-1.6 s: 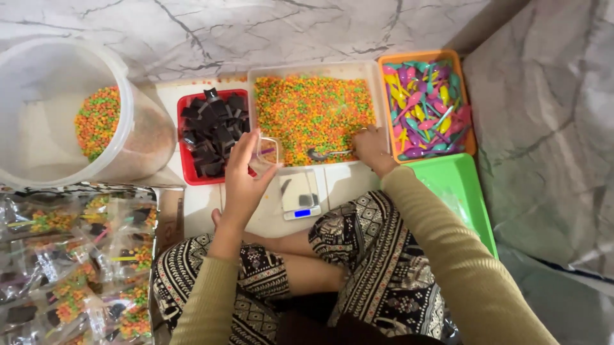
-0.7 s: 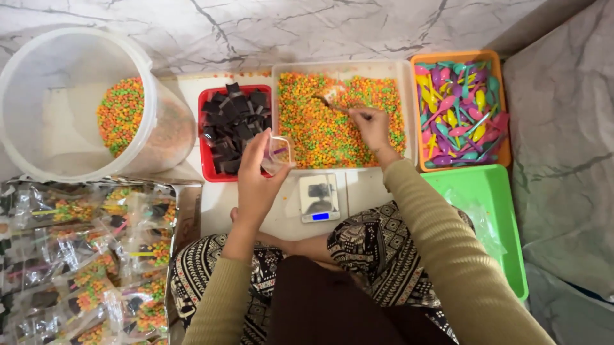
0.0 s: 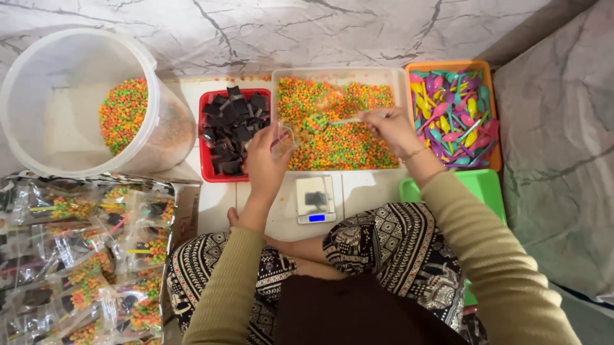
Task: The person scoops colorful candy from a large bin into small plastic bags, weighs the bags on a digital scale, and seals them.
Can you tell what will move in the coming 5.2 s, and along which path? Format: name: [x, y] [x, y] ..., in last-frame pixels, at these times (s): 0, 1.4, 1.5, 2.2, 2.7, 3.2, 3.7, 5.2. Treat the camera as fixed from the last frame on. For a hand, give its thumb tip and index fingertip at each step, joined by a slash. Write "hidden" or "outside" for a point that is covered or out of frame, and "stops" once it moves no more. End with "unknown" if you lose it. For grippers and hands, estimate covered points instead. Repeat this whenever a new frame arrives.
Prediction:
metal spoon: [341, 121] [340, 135] [343, 124] [337, 124] [333, 140] [341, 112] [335, 144] [350, 164]
small clear plastic bag: [280, 143] [282, 144] [287, 144] [281, 130] [275, 142] [302, 140] [283, 133] [285, 221]
left hand: [296, 151]/[277, 122] [299, 151]/[272, 126] [302, 150]/[277, 126] [294, 131]/[279, 115] [296, 152]/[268, 126] [321, 145]/[298, 117] [300, 133]/[284, 119] [317, 190]/[293, 163]
right hand: [362, 114]/[363, 119] [359, 128]/[362, 133] [367, 117]/[367, 123] [351, 115]/[346, 121] [348, 135]/[347, 140] [358, 100]/[357, 111] [342, 135]/[344, 143] [357, 159]/[356, 145]

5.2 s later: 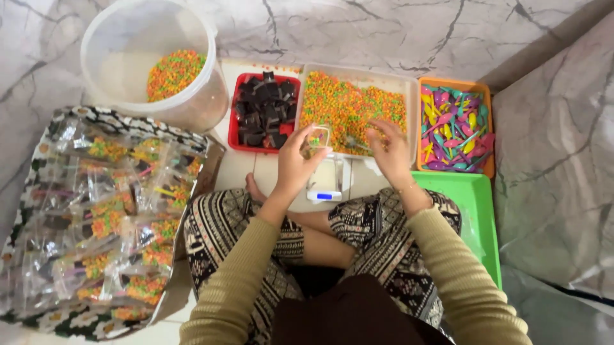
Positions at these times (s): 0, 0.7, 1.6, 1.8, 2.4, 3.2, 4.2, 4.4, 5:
small clear plastic bag: [316, 141] [339, 169] [318, 181] [318, 181] [318, 181] [318, 181] [310, 159] [268, 163] [198, 155]
left hand: [333, 151]/[315, 125] [249, 199]/[235, 182] [229, 192]/[231, 190] [232, 191]/[233, 190] [231, 189]/[233, 190] [233, 187]/[235, 188] [277, 194]/[261, 168] [298, 180]/[271, 132] [249, 163]/[211, 137]
right hand: [370, 132]/[370, 121] [352, 164]/[356, 161] [450, 201]/[445, 194] [440, 201]/[434, 194] [445, 205]/[437, 198] [444, 200]/[436, 195] [330, 157]/[332, 155] [290, 158]/[291, 154] [278, 132]/[271, 131]

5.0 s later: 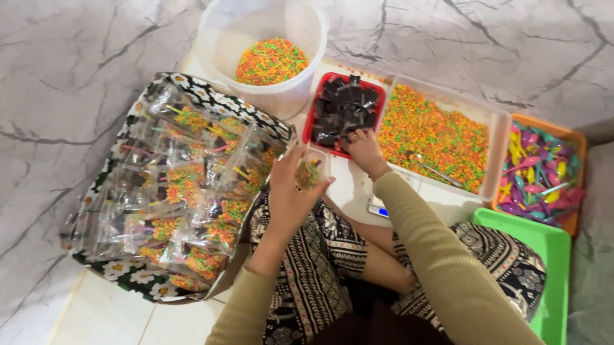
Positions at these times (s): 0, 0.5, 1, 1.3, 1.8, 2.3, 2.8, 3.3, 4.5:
small clear plastic bag: [309, 172] [312, 173] [352, 194] [404, 254] [453, 340] outside outside outside [173, 163]
dark chocolate sachet: hidden [343, 141] [376, 180] [400, 237] [436, 305] [462, 344] outside [450, 335] hidden
left hand: [336, 182]/[306, 147] [338, 186]/[309, 152] [375, 203]/[353, 163] [402, 239]/[408, 208] [443, 333]/[423, 272] [461, 328]/[457, 317] [460, 324]/[462, 316] [453, 314]/[453, 308] [145, 159]/[144, 159]
right hand: [350, 147]/[342, 145] [345, 141]/[343, 140] [382, 186]/[390, 176] [400, 241]/[401, 238] [448, 339]/[437, 335] [471, 344]/[477, 342] [479, 340]/[480, 331] [466, 329]/[464, 324] [550, 261]/[556, 244]

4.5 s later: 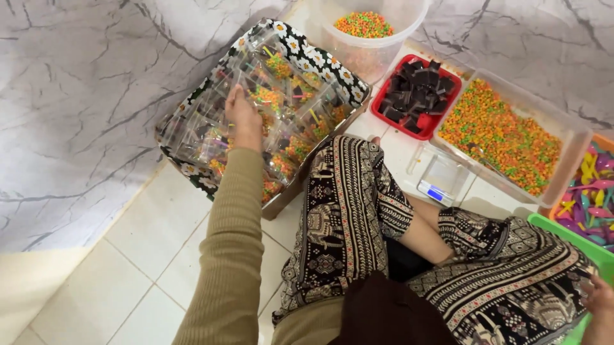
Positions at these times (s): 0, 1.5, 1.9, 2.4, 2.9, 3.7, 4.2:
small clear plastic bag: [257, 99] [271, 118] hidden hidden hidden hidden hidden
small clear plastic bag: hidden hidden hidden [575, 322] [569, 302] outside outside
left hand: [237, 89]/[236, 89] [298, 123]/[297, 119] [424, 159]/[422, 157] [463, 223]/[474, 220] [470, 234]/[481, 232] [500, 244]/[508, 239] outside
right hand: [597, 270]/[608, 255] [586, 296]/[590, 286] outside [602, 326]/[601, 323] [582, 303]/[588, 303] outside outside

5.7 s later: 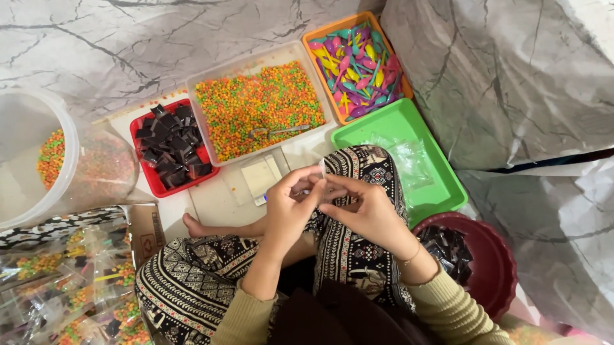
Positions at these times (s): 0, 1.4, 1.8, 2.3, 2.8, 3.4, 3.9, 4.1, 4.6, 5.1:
metal spoon: [281, 131] [281, 131] [281, 131] [281, 131] [281, 131] [281, 131] [281, 131] [281, 131] [275, 137] [257, 116]
small clear plastic bag: [326, 182] [334, 144] [331, 132] [330, 134] [323, 151] [310, 178] [318, 195] [313, 192] [211, 162] [187, 153]
purple plastic toy spoon: hidden hidden hidden [381, 112] [325, 156] [312, 181] [315, 203] [281, 193] [208, 173] [182, 159]
left hand: [326, 184]/[323, 167] [347, 154]/[338, 119] [342, 148]/[326, 103] [341, 149]/[321, 104] [339, 164]/[314, 121] [325, 188]/[297, 144] [328, 207]/[313, 170] [314, 196]/[308, 167] [229, 168]/[189, 142] [201, 159]/[164, 134]
right hand: [323, 210]/[325, 176] [384, 105]/[388, 102] [360, 100]/[361, 101] [382, 115]/[379, 105] [336, 139]/[332, 133] [326, 192]/[325, 187] [323, 208]/[323, 204] [312, 200]/[312, 196] [291, 136]/[290, 132] [273, 107]/[269, 109]

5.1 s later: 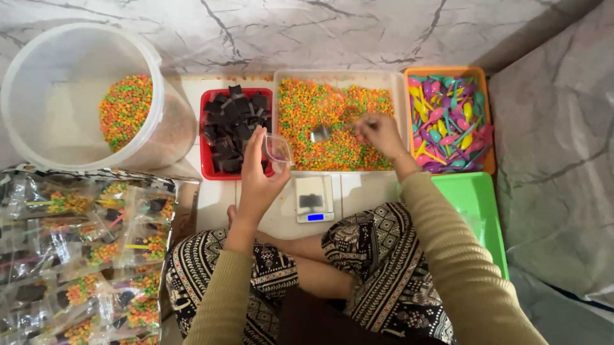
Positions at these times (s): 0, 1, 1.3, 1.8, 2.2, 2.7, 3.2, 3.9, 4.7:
metal spoon: [339, 128] [350, 119] [343, 106] [354, 149] [328, 147] [348, 105] [352, 123] [345, 125] [336, 125]
small clear plastic bag: [275, 153] [289, 136] [307, 127] [289, 130] [278, 134] [300, 129] [287, 125] [287, 134] [285, 131]
left hand: [287, 165]/[265, 129] [293, 148]/[280, 118] [315, 144]/[299, 110] [296, 139]/[280, 113] [286, 146]/[267, 117] [303, 144]/[290, 115] [296, 132]/[280, 114] [295, 142]/[273, 115] [296, 137]/[275, 119]
right hand: [359, 126]/[354, 125] [375, 110]/[375, 115] [364, 95]/[364, 98] [363, 142]/[361, 145] [341, 142]/[340, 144] [372, 92]/[374, 99] [365, 117]/[363, 122] [368, 120]/[365, 125] [350, 122]/[347, 129]

